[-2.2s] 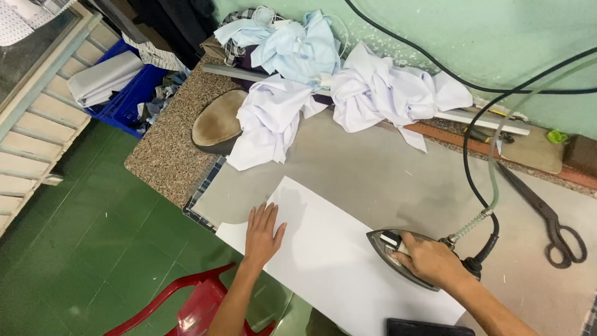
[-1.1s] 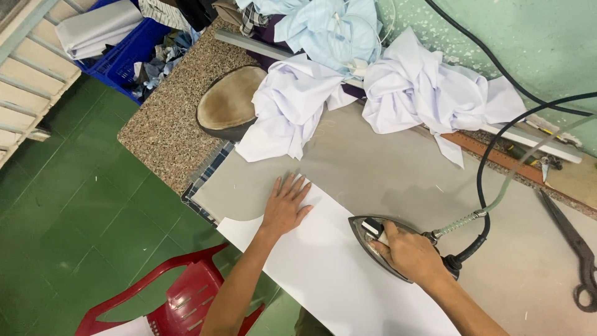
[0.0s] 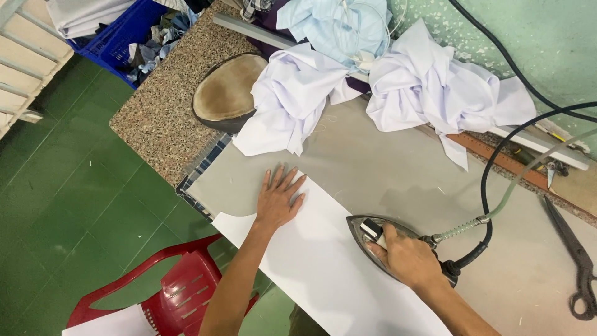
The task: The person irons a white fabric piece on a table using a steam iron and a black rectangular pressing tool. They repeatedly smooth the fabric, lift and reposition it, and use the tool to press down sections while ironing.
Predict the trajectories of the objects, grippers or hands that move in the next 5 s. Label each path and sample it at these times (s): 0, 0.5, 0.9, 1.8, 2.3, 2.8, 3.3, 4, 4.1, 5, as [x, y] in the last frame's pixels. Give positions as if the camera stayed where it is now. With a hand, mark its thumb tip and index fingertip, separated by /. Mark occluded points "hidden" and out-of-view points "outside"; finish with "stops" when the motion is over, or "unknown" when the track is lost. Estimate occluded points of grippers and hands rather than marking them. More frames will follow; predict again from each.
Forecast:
steam iron: [392, 247] [368, 226] [338, 205] [334, 217] [298, 195] [293, 176] [354, 262] outside outside outside
black rectangular pressing block: hidden hidden hidden outside [314, 264] [278, 251] [300, 250] [347, 260] stops
left hand: [303, 194]/[304, 176] [300, 191]/[294, 167] [295, 188]/[291, 165] outside/[400, 334] [308, 283]/[309, 256] [274, 269]/[281, 244] [292, 262]/[300, 241] [340, 276]/[354, 247] [340, 275]/[352, 246] [340, 274]/[351, 243]
right hand: [371, 245]/[389, 232] [349, 224]/[366, 219] [321, 200]/[337, 196] [312, 208]/[333, 200] [276, 196]/[287, 180] [270, 167]/[288, 162] [351, 233]/[362, 246] outside outside outside

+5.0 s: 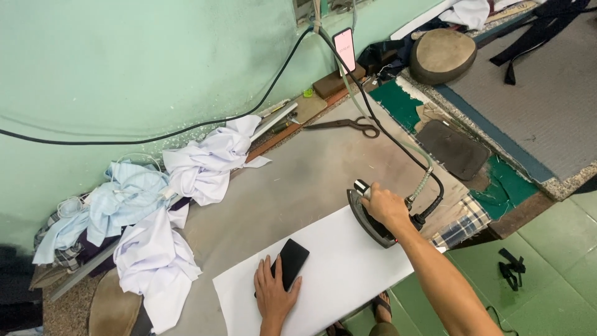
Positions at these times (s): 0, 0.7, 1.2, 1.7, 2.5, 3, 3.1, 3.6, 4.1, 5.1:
steam iron: [378, 215] [396, 187] [397, 162] [398, 162] [401, 163] [402, 165] [402, 167] [330, 275] [248, 315] [210, 294]
black rectangular pressing block: [285, 267] [316, 264] [343, 249] [349, 245] [349, 248] [341, 252] [324, 264] [208, 331] outside outside
left hand: [299, 277]/[278, 257] [336, 268]/[323, 248] [369, 241]/[351, 226] [372, 241]/[352, 227] [371, 241]/[352, 227] [356, 255]/[340, 240] [338, 270]/[322, 256] outside outside outside
right hand: [361, 198]/[375, 198] [376, 175]/[389, 174] [394, 163]/[391, 144] [422, 167]/[411, 155] [420, 179]/[412, 155] [384, 156]/[390, 159] [385, 158]/[388, 156] [314, 279]/[314, 258] outside/[242, 315] [193, 309]/[195, 291]

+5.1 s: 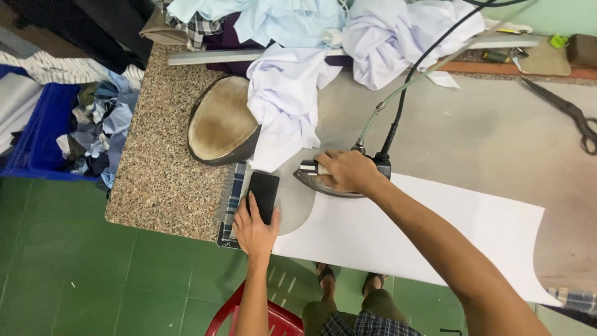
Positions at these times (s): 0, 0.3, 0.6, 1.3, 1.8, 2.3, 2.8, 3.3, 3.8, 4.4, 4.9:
steam iron: [340, 176] [363, 203] [408, 238] [492, 257] [526, 241] [557, 203] [530, 203] [465, 188] [464, 183] [462, 180] [460, 178]
black rectangular pressing block: [261, 198] [252, 190] [287, 193] [318, 196] [343, 215] [463, 254] [469, 248] [469, 248] [469, 248] hidden hidden
left hand: [274, 208]/[251, 193] [279, 209]/[256, 192] [322, 224]/[309, 198] [365, 231]/[354, 204] [397, 247]/[392, 216] [544, 280]/[559, 249] [394, 246]/[385, 233] [280, 203]/[254, 197] [356, 181]/[340, 167] [349, 178]/[330, 160] [344, 176]/[321, 159]
right hand: [317, 177]/[323, 162] [345, 187]/[359, 187] [396, 217]/[404, 223] [487, 237]/[501, 241] [518, 219]/[533, 225] [538, 193]/[551, 186] [517, 203]/[520, 186] [446, 191]/[457, 179] [445, 188]/[442, 173] [445, 186]/[436, 168] [444, 188]/[438, 173]

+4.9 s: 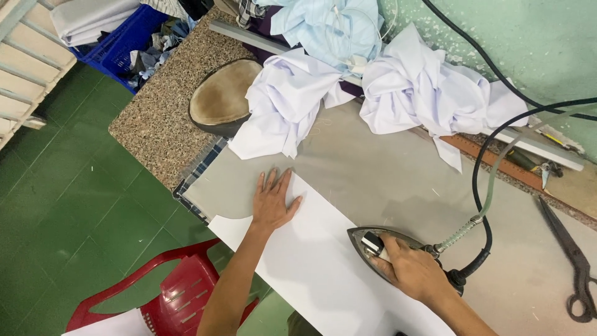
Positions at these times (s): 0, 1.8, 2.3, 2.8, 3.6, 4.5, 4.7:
steam iron: [396, 259] [313, 202] [308, 224] [290, 195] [281, 179] [355, 254] [397, 296]
black rectangular pressing block: hidden hidden [383, 285] [358, 264] [361, 267] [299, 234] [318, 221]
right hand: [373, 259]/[382, 241] [293, 190]/[313, 185] [307, 221]/[297, 212] [291, 192]/[281, 190] [282, 174]/[271, 171] [348, 238]/[359, 233] [391, 281]/[402, 281]

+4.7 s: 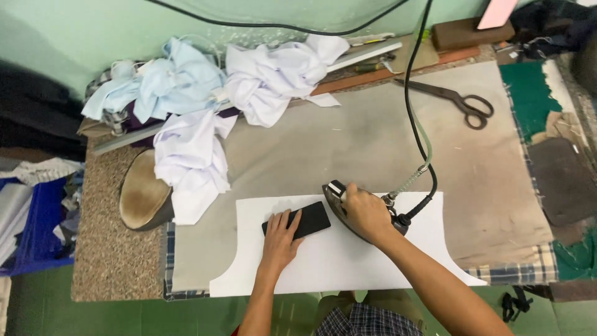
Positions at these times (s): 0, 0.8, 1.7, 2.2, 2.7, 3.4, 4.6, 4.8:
steam iron: [359, 212] [575, 188] [429, 255] [211, 311] [172, 275] [381, 275] outside outside
black rectangular pressing block: [298, 222] [407, 200] [240, 242] [191, 285] [198, 316] [282, 230] [423, 151] [430, 138]
left hand: [302, 237]/[300, 211] [420, 213]/[430, 184] [252, 256]/[234, 244] [185, 303]/[169, 294] outside/[188, 311] [292, 248]/[282, 227] [479, 178]/[478, 156] [431, 250]/[428, 232]
right hand: [348, 206]/[354, 200] [496, 194]/[506, 185] [415, 236]/[432, 222] [244, 300]/[256, 274] [218, 218]/[239, 210] [364, 218]/[383, 226] [579, 167]/[596, 172] [573, 192]/[596, 174]

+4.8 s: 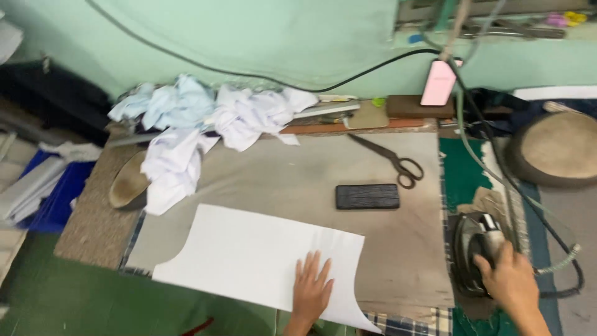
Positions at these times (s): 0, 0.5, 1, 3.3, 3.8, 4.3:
steam iron: [482, 254] hidden hidden [393, 248] stops
left hand: [331, 279]/[328, 261] outside outside [206, 229]/[207, 217] [275, 300]/[281, 275] [158, 250]/[139, 242]
right hand: [477, 259]/[505, 248] [390, 279]/[384, 250] [347, 264]/[353, 240] unknown

